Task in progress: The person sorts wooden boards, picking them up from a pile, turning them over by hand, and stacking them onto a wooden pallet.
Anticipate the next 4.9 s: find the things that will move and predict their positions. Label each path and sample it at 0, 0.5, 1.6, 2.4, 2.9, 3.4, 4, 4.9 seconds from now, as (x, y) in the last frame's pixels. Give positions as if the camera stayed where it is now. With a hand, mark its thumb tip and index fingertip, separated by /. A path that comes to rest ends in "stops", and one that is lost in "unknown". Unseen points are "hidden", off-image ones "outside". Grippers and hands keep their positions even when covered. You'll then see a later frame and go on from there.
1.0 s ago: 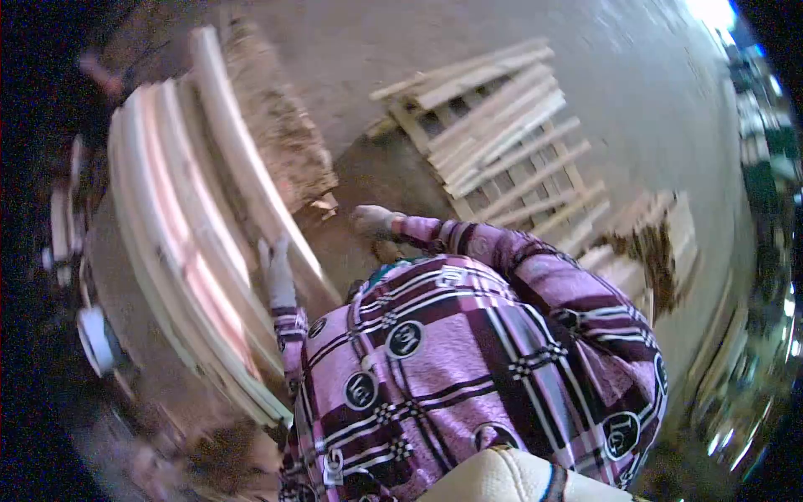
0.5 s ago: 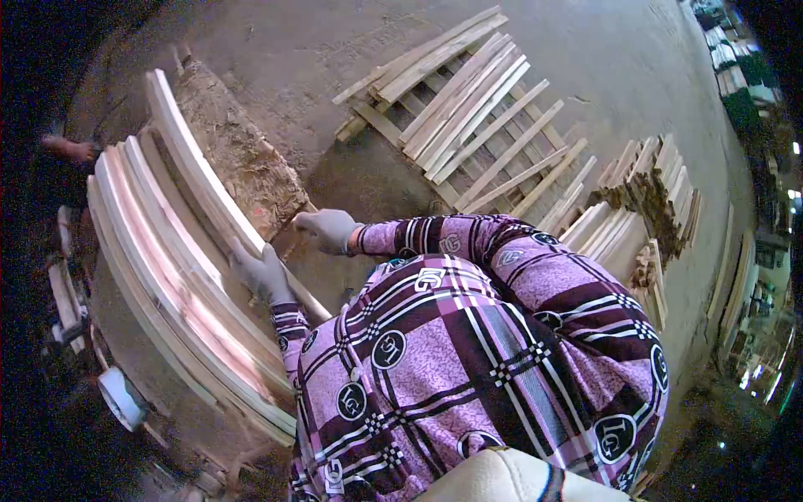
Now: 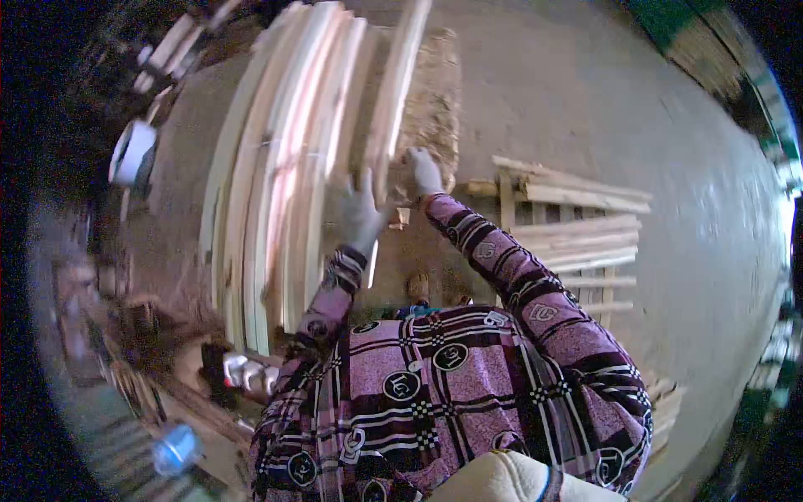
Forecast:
long pale wooden board: hidden hidden (274, 113) (274, 113) (398, 85) (413, 91) (450, 100) (448, 115)
long pale wooden board: hidden hidden (282, 111) (282, 111) (408, 84) (422, 91) (440, 106) (468, 120)
left hand: (393, 198)/(366, 167) (364, 283)/(347, 270) (279, 284)/(261, 276) (342, 220)/(327, 207) (391, 151)/(403, 146) (411, 163)/(419, 163) (460, 192)/(463, 187) (442, 207)/(448, 210)
right hand: (407, 163)/(408, 155) (427, 135)/(428, 129) (367, 111)/(367, 103) (446, 103)/(446, 97) (462, 131)/(463, 124) (430, 146)/(440, 136) (431, 173)/(451, 160) (460, 202)/(468, 187)

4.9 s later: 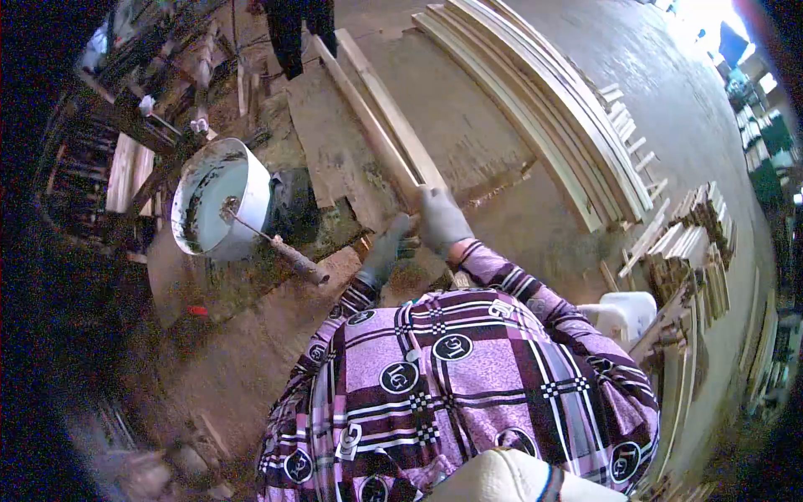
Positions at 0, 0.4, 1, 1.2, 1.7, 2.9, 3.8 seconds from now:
long pale wooden board: (373, 128) (377, 162) (346, 164) (348, 160) (334, 132) stops
long pale wooden board: (399, 125) (416, 141) (402, 142) (393, 128) (393, 128) (393, 128) (402, 113)
long pale greenish wooden board: (517, 110) (517, 110) (517, 110) (517, 110) (508, 106) (429, 129) (439, 124)
long pale greenish wooden board: (524, 105) (524, 105) (524, 105) (524, 105) (521, 103) (481, 109) (510, 123)
left hand: (405, 227)/(412, 225) (408, 231)/(416, 232) (381, 246)/(385, 242) (376, 250)/(366, 240) (355, 232)/(336, 218) (446, 216)/(419, 187) (465, 216)/(440, 182)
right hand: (423, 216)/(425, 196) (451, 220)/(467, 192) (440, 216)/(452, 189) (534, 179)/(544, 166) (524, 192)/(543, 173) (512, 177)/(507, 169) (474, 184)/(470, 173)

